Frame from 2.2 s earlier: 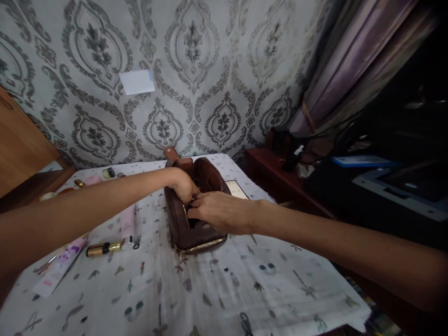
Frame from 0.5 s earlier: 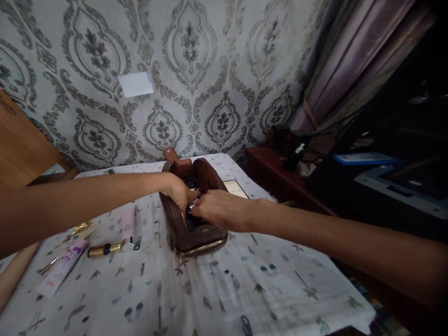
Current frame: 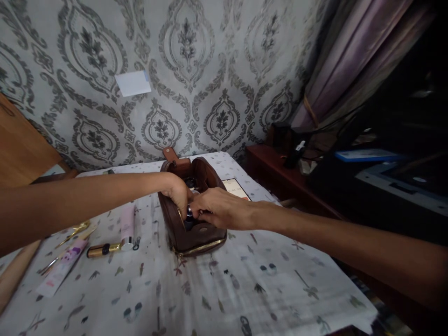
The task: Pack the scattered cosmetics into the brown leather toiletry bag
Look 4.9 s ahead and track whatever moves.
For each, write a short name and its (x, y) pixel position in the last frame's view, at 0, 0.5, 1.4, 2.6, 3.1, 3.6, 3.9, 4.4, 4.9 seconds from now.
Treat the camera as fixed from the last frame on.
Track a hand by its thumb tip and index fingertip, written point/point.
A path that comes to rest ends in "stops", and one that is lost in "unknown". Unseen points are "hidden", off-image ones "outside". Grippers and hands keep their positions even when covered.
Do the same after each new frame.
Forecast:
gold and black cosmetic bottle: (104, 249) (104, 249) (104, 249) (104, 249) (104, 249) (104, 249) (118, 245) (109, 237) (125, 242)
left hand: (180, 227)/(191, 224) (179, 230)/(199, 221) (181, 225)/(201, 220) (141, 226)/(158, 229) (155, 287)/(156, 293) (116, 255)/(127, 257) (101, 252)/(110, 246) (100, 244)/(105, 242) (107, 240)/(125, 227)
right hand: (201, 215)/(199, 222) (203, 216)/(198, 221) (203, 216)/(199, 220) (224, 217)/(218, 218) unknown

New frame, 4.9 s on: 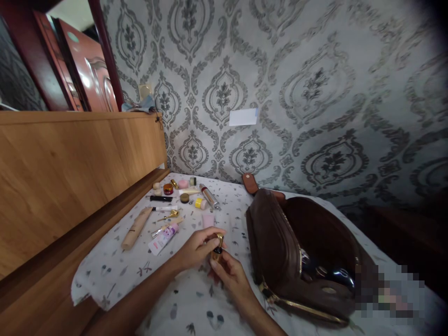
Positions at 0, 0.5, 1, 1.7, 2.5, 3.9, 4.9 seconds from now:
gold and black cosmetic bottle: (218, 249) (214, 253) (210, 253) (212, 253) (211, 253) (206, 253) (210, 252)
left hand: (223, 241)/(227, 236) (217, 240)/(214, 239) (215, 240)/(218, 239) (210, 233)/(215, 235) (211, 238)/(213, 236) (210, 238)/(205, 243) (212, 242)/(211, 239)
right hand: (210, 258)/(209, 259) (206, 260)/(212, 267) (208, 263)/(214, 269) (206, 265)/(214, 264) (208, 262)/(215, 265) (208, 268)/(214, 265) (216, 258)/(217, 266)

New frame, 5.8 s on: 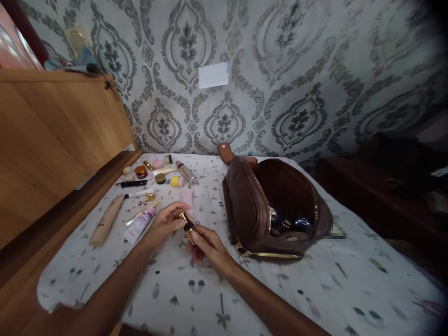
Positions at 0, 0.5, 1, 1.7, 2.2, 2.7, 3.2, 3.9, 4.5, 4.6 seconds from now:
gold and black cosmetic bottle: (189, 229) (186, 220) (188, 231) (269, 170) hidden hidden hidden hidden (265, 181) (265, 182)
left hand: (187, 223)/(191, 212) (191, 228)/(192, 221) (196, 244)/(198, 231) (189, 217)/(189, 215) (191, 222)/(192, 221) (202, 225)/(201, 227) (198, 227)/(199, 229) (198, 228)/(198, 231) (193, 223)/(194, 226) (192, 222)/(193, 225)
right hand: (191, 231)/(190, 242) (193, 229)/(193, 235) (191, 240)/(184, 230) (274, 167)/(275, 168) (277, 183)/(269, 182) (272, 185)/(266, 187) (270, 185)/(265, 187) (277, 189)/(268, 189) (275, 188)/(267, 187) unknown

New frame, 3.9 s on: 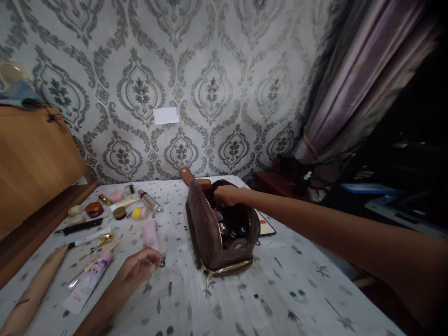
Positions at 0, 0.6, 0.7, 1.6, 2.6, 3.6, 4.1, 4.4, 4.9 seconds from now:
left hand: (159, 261)/(161, 264) (153, 257)/(156, 259) (153, 255)/(155, 259) (155, 256)/(158, 249) (145, 257)/(149, 240) (130, 233)/(130, 228) (96, 237)/(97, 232) (98, 223)/(104, 217) (119, 207)/(117, 203)

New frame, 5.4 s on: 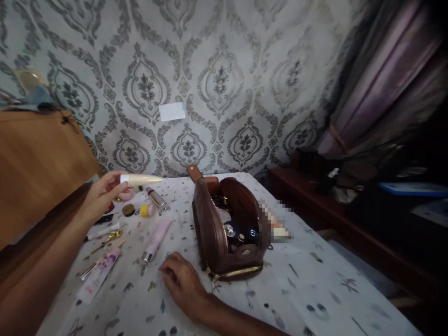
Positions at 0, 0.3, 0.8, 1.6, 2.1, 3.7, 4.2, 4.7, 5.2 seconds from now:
cream tube with white cap: (141, 179) (217, 190) (237, 204) (234, 204) (232, 207) stops
left hand: (130, 183)/(128, 176) (206, 184)/(209, 176) (235, 208)/(239, 198) (233, 211)/(235, 201) (219, 180)/(223, 175) (105, 217)/(103, 212) (102, 223)/(100, 220) (96, 237)/(97, 232) (95, 227)/(97, 227)

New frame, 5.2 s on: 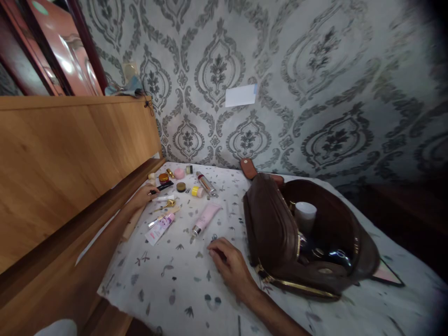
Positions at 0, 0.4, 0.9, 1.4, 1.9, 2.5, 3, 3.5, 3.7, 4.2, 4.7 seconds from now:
slim black tube: (163, 187) (178, 173) (233, 200) (220, 219) (219, 222) (218, 218) (219, 218) (251, 189) (301, 181) (346, 180) (346, 200)
left hand: (158, 194)/(159, 194) (171, 181)/(170, 174) (214, 199)/(214, 192) (203, 212)/(202, 209) (202, 213)/(202, 207) (202, 205)/(199, 203) (200, 202)/(198, 198) (224, 173)/(218, 168) (271, 163)/(263, 155) (341, 181)/(343, 179) (332, 198)/(339, 201)
right hand: (213, 250)/(207, 253) (215, 256)/(208, 254) (217, 245)/(215, 234) (242, 228)/(220, 232) (233, 231)/(225, 240) (227, 234)/(223, 228) (230, 234)/(223, 227) (229, 239)/(221, 234) (231, 241)/(221, 235) (231, 241)/(221, 240) (230, 241)/(218, 241)

